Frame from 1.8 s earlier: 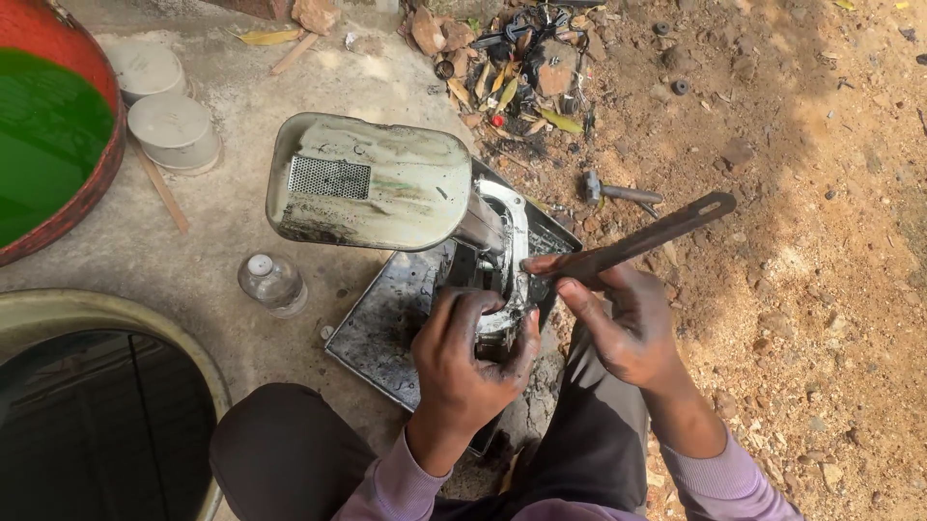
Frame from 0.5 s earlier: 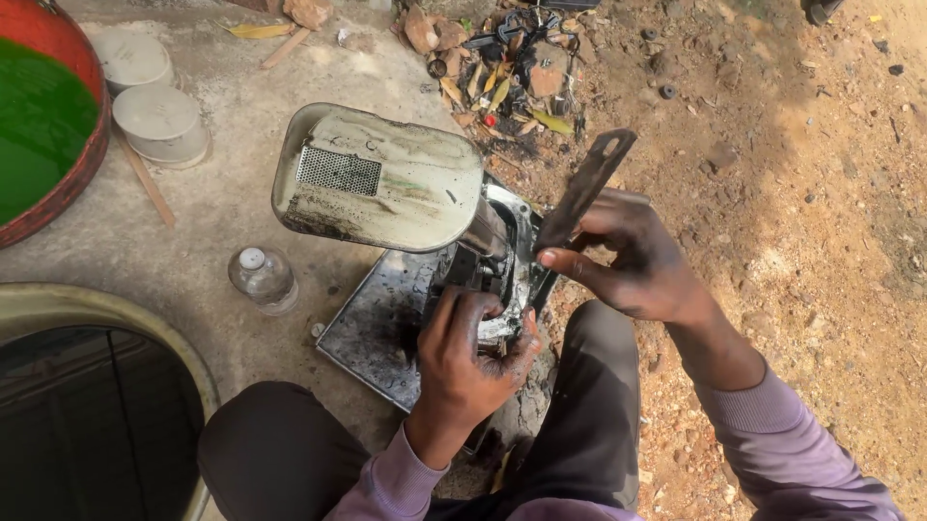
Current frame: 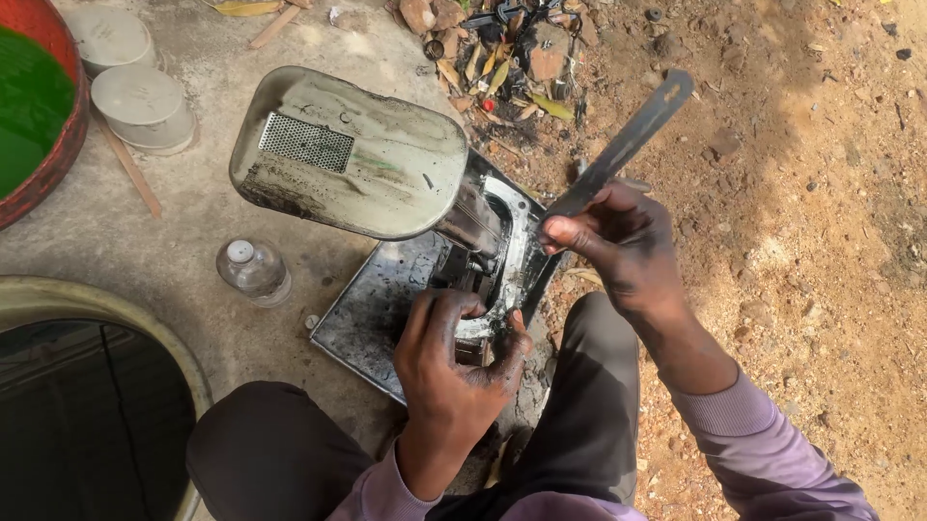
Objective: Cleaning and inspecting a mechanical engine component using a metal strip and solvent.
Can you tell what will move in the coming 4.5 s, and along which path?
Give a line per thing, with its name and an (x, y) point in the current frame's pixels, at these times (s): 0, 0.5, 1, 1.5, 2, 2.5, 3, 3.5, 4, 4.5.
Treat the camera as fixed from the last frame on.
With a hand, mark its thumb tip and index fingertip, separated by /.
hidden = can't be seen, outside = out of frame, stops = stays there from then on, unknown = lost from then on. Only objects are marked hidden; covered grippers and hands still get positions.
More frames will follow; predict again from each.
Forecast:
metal engine cover with oil pickup strainer: (471, 243) (479, 247) (482, 246) (489, 248) (493, 252) (491, 258) (501, 263) (503, 262) (508, 261) (502, 252)
flat metal strip with slotted end: (611, 156) (596, 172) (601, 188) (591, 204) (607, 188) (577, 244) (622, 266) (625, 294) (638, 274) (700, 365)
left hand: (520, 321)/(484, 306) (513, 329)/(483, 316) (511, 337)/(486, 316) (518, 339)/(487, 312) (521, 345)/(486, 310) (519, 337)/(481, 317) (523, 346)/(488, 310) (515, 352)/(486, 318) (526, 344)/(494, 291) (522, 334)/(480, 306)
right hand: (556, 229)/(558, 213) (556, 235)/(569, 252) (556, 261)/(575, 284) (546, 276)/(557, 290) (558, 258)/(566, 281) (529, 317)/(535, 317) (556, 327)/(553, 344) (539, 328)/(544, 352) (543, 318)/(545, 310) (615, 356)/(602, 320)

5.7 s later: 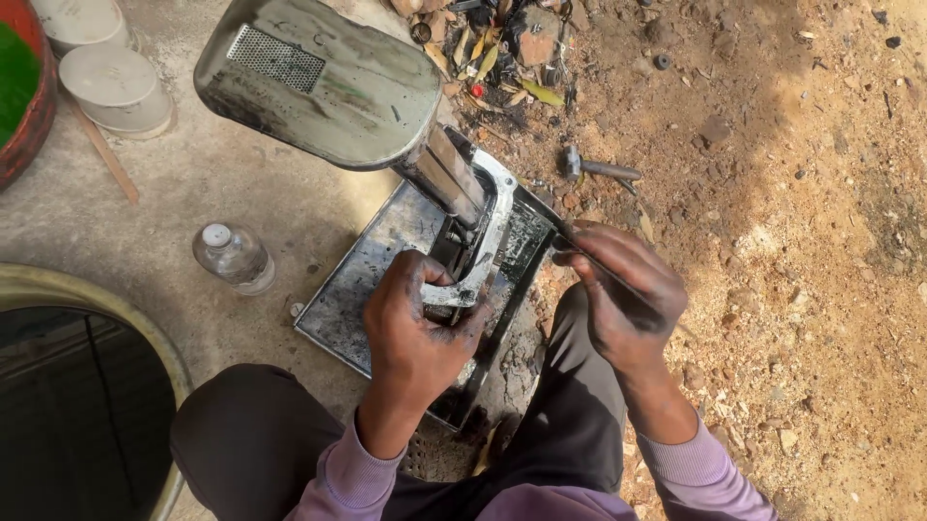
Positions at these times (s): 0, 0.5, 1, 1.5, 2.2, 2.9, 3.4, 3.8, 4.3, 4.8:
metal engine cover with oil pickup strainer: (458, 214) (456, 210) (460, 212) (460, 213) (466, 211) (456, 207) (470, 209) (473, 211) (466, 220) (481, 222)
flat metal strip with slotted end: (608, 278) (599, 306) (705, 133) (595, 129) (581, 166) (565, 157) (558, 204) (630, 301) (557, 246) (590, 246)
left hand: (487, 298)/(445, 283) (485, 297)/(442, 280) (491, 292)/(447, 278) (488, 294)/(441, 277) (491, 301)/(442, 280) (485, 291)/(437, 273) (493, 297)/(444, 275) (494, 293)/(456, 255) (494, 303)/(453, 278) (505, 313)/(481, 279)
right hand: (572, 260)/(576, 238) (572, 298)/(573, 288) (629, 156)/(627, 145) (549, 168)/(551, 159) (538, 209)/(541, 200) (528, 233)/(534, 230) (516, 249)/(522, 238) (537, 296)/(543, 279) (511, 289)/(516, 271) (539, 277)/(549, 272)

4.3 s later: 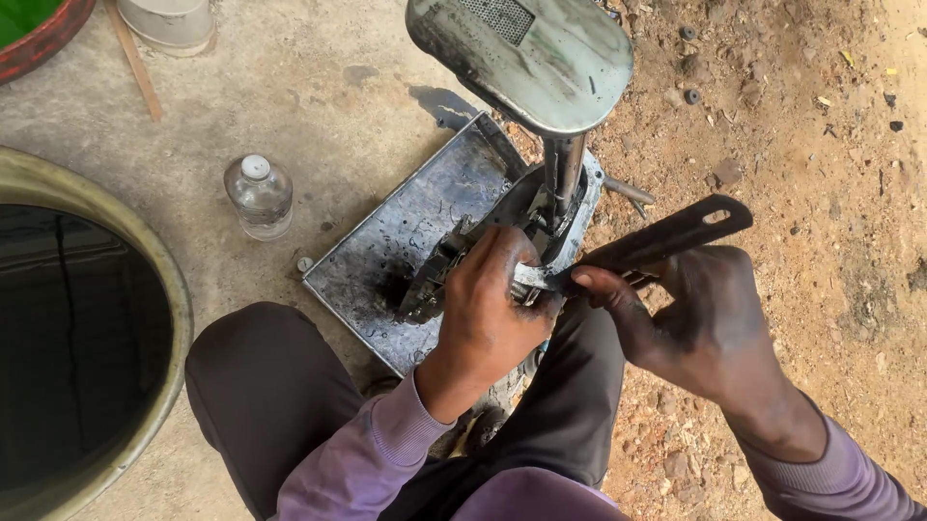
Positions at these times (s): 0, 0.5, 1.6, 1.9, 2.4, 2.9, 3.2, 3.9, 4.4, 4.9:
metal engine cover with oil pickup strainer: (547, 205) (563, 210) (610, 236) (613, 240) (576, 223) (599, 225) (574, 218) (567, 210) (556, 209) (521, 195)
flat metal strip with slotted end: (649, 245) (673, 250) (784, 278) (718, 298) (720, 288) (691, 236) (641, 257) (687, 240) (759, 299) (659, 288)
left hand: (557, 292)/(528, 261) (568, 304)/(557, 266) (593, 321)/(579, 296) (598, 324)/(582, 299) (580, 309)/(557, 281) (585, 314)/(561, 282) (575, 308)/(546, 277) (560, 300)/(537, 272) (556, 315)/(526, 283) (546, 289)/(492, 237)
right hand: (590, 281)/(599, 263) (614, 273)/(621, 271) (690, 290)/(684, 273) (666, 321)/(644, 303) (640, 296)/(635, 283) (654, 256)/(647, 268) (616, 272)/(610, 287) (640, 251)/(631, 268) (679, 266)/(697, 231) (620, 277)/(620, 264)

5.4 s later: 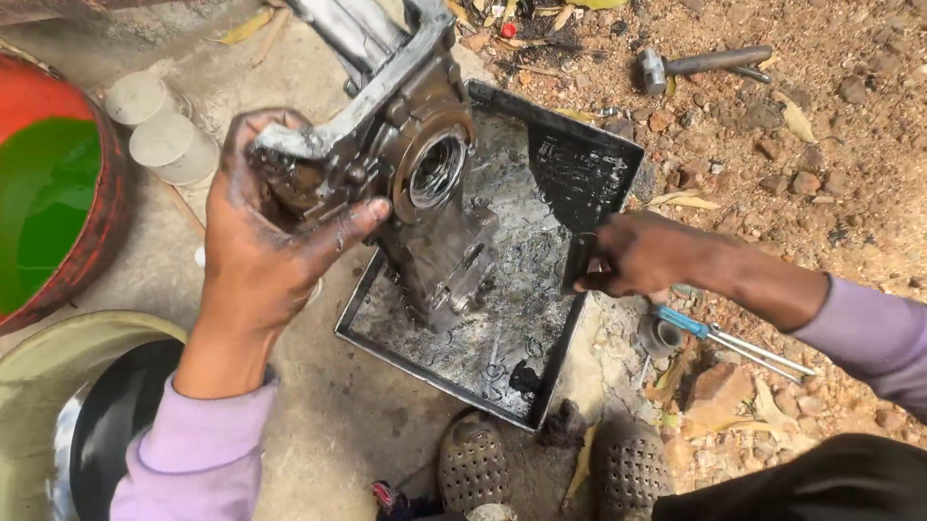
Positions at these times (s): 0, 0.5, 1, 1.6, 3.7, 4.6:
metal engine cover with oil pickup strainer: (391, 130) (379, 157) (354, 134) (446, 106) (446, 128) (449, 143)
flat metal strip with slotted end: (585, 249) (514, 252) stops
clear plastic bottle with white cap: (221, 246) (221, 246) (221, 246) (345, 335) hidden hidden
left hand: (384, 215)/(313, 145) (372, 169)/(310, 106) (358, 118)/(291, 74) (431, 141)/(385, 88) (460, 160)/(366, 44) (454, 153)/(405, 94)
right hand: (584, 288)/(568, 277) (537, 270)/(540, 257) (299, 364)/(290, 322) (347, 340)/(333, 310) unknown

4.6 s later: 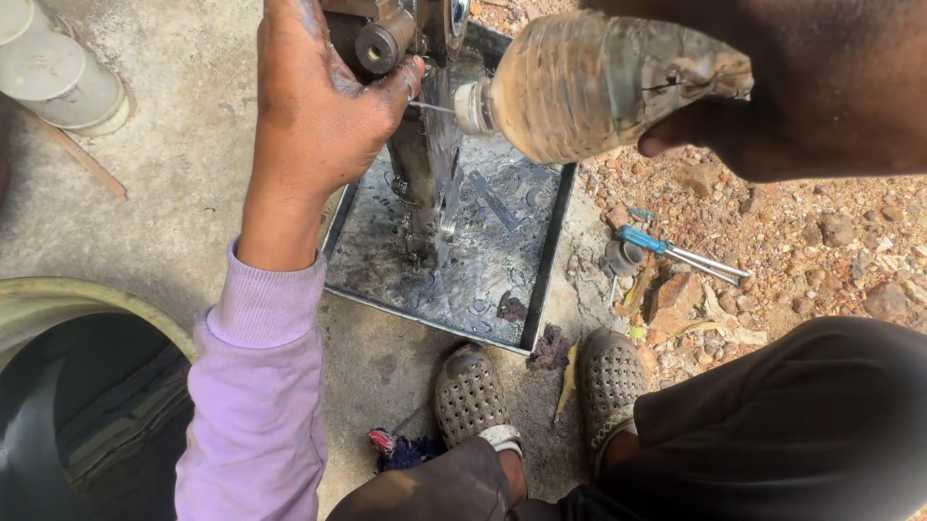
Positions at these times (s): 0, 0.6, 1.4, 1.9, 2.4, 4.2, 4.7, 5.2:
metal engine cover with oil pickup strainer: (413, 51) (410, 62) (382, 58) (349, 60) (382, 71) hidden hidden (331, 198)
clear plastic bottle with white cap: hidden (621, 117) (666, 91) (631, 110) (639, 55) (670, 184) (662, 186) (637, 178)
left hand: (419, 68)/outside (421, 74)/(367, 6) (350, 106)/outside (318, 142)/outside (341, 167)/outside unknown

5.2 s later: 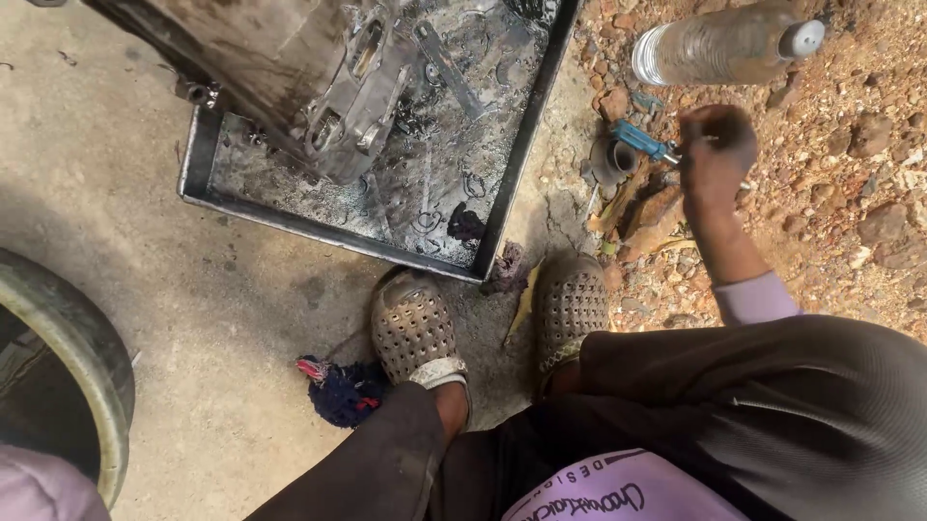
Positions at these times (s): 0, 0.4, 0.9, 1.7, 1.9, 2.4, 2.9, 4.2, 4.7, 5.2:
metal engine cover with oil pickup strainer: (275, 65) outside outside outside outside outside hidden hidden outside outside
flat metal strip with slotted end: (449, 69) (449, 69) (449, 69) (449, 69) (449, 69) (449, 69) (449, 69) (449, 69) (449, 69) (394, 90)
small dark oily rag: (463, 223) (435, 250) outside (247, 92) outside (219, 49) (120, 21) outside (294, 123) (389, 205)
left hand: (59, 150)/outside outside unknown
right hand: (668, 122)/(683, 118) (444, 266)/(405, 262) outside (217, 56)/(199, 26) (159, 32)/(165, 14) (187, 47)/(189, 9) (115, 46)/(73, 8) (91, 8)/outside (210, 74)/(164, 27) (402, 109)/(417, 88)

